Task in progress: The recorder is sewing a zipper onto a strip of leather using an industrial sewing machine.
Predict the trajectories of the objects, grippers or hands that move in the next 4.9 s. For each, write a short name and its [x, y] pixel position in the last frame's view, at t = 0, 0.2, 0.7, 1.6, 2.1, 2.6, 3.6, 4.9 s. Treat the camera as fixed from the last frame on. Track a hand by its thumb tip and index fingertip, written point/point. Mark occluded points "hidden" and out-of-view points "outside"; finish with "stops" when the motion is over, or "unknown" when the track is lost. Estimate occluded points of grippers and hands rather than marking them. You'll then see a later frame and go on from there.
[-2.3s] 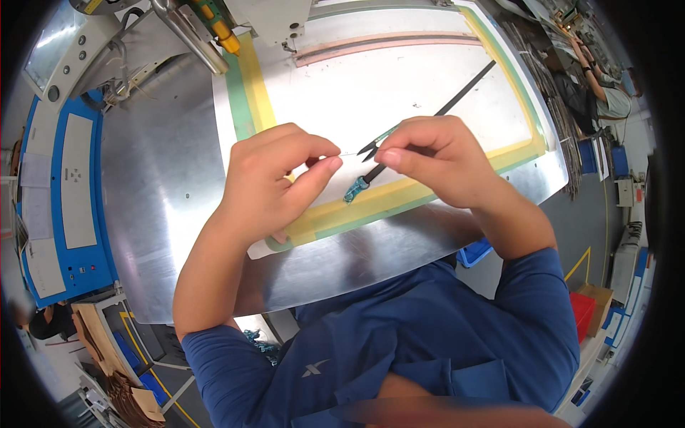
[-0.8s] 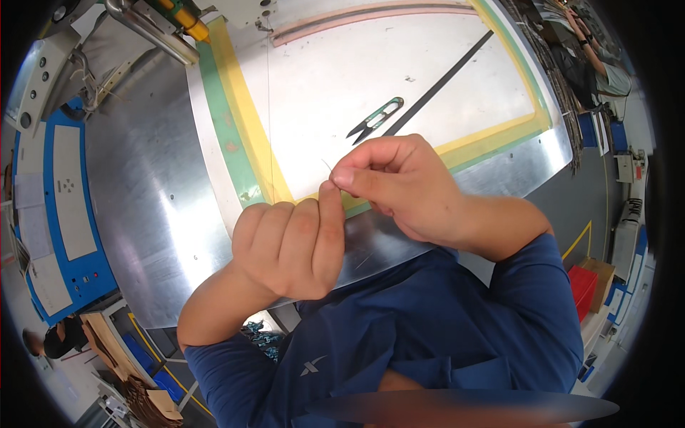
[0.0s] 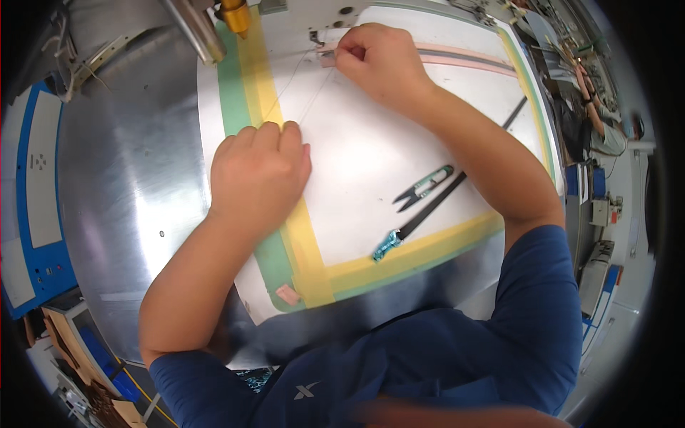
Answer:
right hand: [342, 58]/[346, 53] [337, 55]/[341, 49] [336, 54]/[346, 59] [337, 50]/[350, 60] [337, 51]/[353, 62] [336, 49]/[350, 62] [338, 51]/[344, 50] [329, 33]/[332, 21]

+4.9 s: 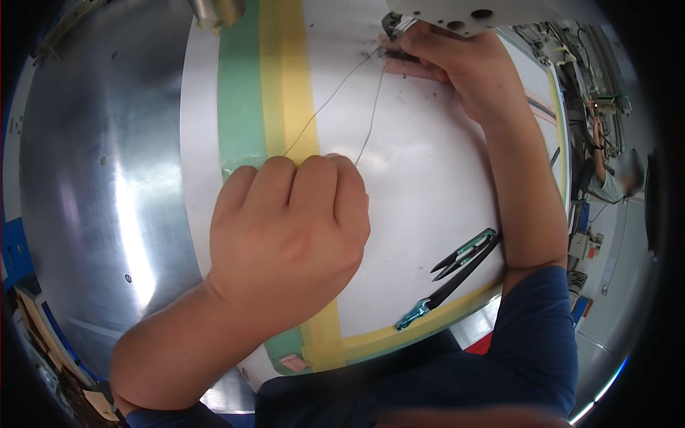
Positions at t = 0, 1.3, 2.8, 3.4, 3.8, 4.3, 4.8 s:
thin sewing thread: [374, 113] [375, 113] [366, 110] [358, 84] [346, 58] [436, 59] [464, 183]
right hand: [403, 25]/[402, 9] [398, 22]/[401, 21] [400, 28]/[417, 0] [448, 76]/[441, 74] [386, 42]/[380, 29] [480, 95]/[479, 97] [491, 257]/[488, 259]

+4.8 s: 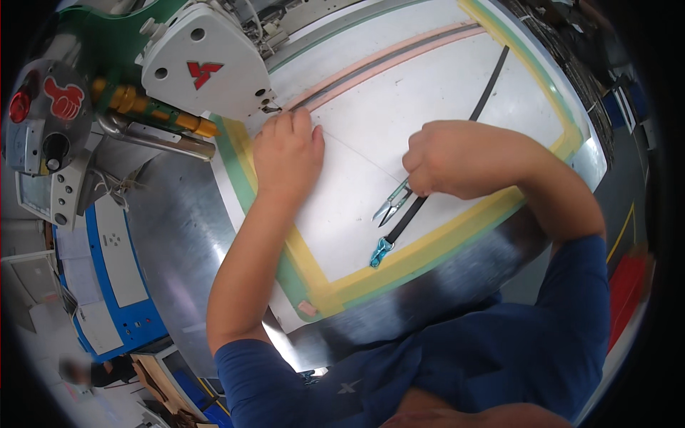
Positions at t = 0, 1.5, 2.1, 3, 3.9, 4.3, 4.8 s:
thin sewing thread: [359, 153] [326, 124] [318, 111] [327, 109] stops
left hand: [320, 129]/[303, 119] [332, 177]/[317, 148] [317, 144]/[297, 115] [319, 144]/[297, 112] [318, 143]/[296, 113] [323, 143]/[289, 112] [318, 142]/[290, 113]
right hand: [434, 190]/[437, 193] [321, 94]/[319, 89] [287, 91]/[288, 94] [289, 89]/[290, 87] [286, 90]/[286, 87] [284, 94]/[286, 90] [283, 90]/[288, 86]

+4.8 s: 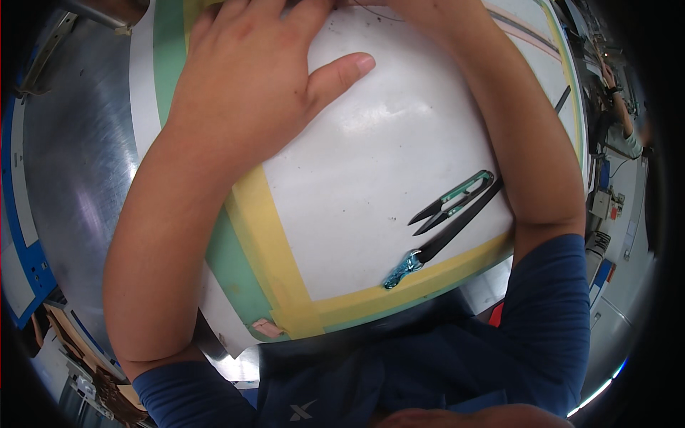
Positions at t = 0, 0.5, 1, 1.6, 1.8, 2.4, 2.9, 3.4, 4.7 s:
green and black thread snips: [453, 200] [453, 200] [453, 200] [453, 200] [453, 200] [453, 200] [453, 200] [419, 128] outside
thin sewing thread: [383, 17] [379, 15] [381, 14] [381, 14] [380, 13] [400, 14] [420, 16] [420, 16] outside
right hand: outside outside outside outside outside outside [504, 9]/outside [448, 136]/[439, 119] outside

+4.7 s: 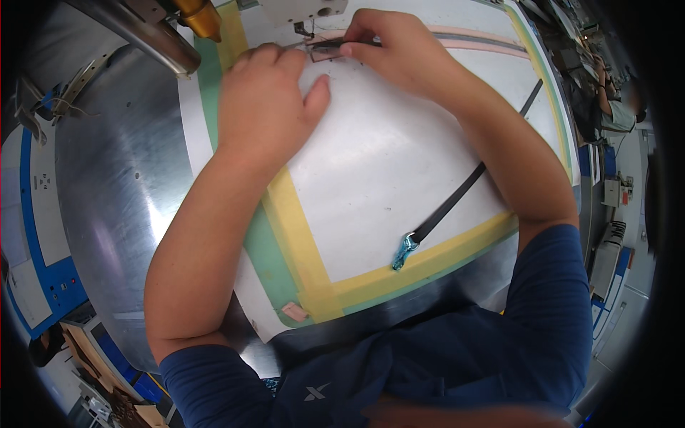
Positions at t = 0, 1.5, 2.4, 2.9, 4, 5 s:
green and black thread snips: [342, 43] [335, 44] [333, 44] [407, 72] [368, 59] [334, 50]
thin sewing thread: [301, 45] [293, 46] [288, 47] [372, 47] [372, 47] hidden
left hand: [319, 82]/[304, 57] [305, 76]/[292, 67] [305, 77]/[292, 68] [330, 84]/[314, 41] [319, 87]/[307, 50] [321, 88]/[315, 54]
right hand: [346, 48]/[352, 40] [333, 51]/[352, 51] [330, 55]/[347, 53] [396, 78]/[411, 70] [371, 63]/[374, 54] [337, 49]/[349, 56]

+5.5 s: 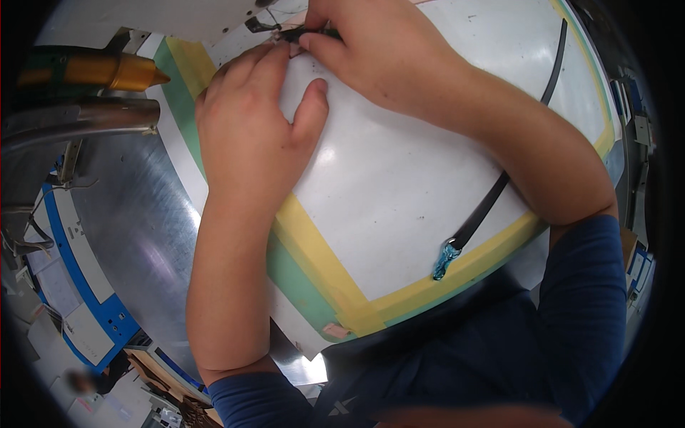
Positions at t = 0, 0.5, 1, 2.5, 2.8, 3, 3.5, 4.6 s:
green and black thread snips: [319, 33] [333, 69] [436, 147] [467, 110] stops
black zipper with blue-wrapped pull: [501, 183] [501, 183] [501, 183] [501, 183] [501, 183] [501, 183] [529, 154] [531, 147]
thin sewing thread: hidden [271, 56] [345, 33] hidden hidden hidden hidden hidden
left hand: [309, 82]/[289, 46] [278, 75]/[266, 54] [322, 88]/[327, 82] [215, 187]/[214, 191] [209, 171]/[208, 175] [211, 166]/[211, 164] [186, 225]/[190, 240] [172, 228]/[177, 244]
right hand: [314, 37]/[335, 38] [326, 73]/[336, 64] [455, 185]/[447, 152] unknown

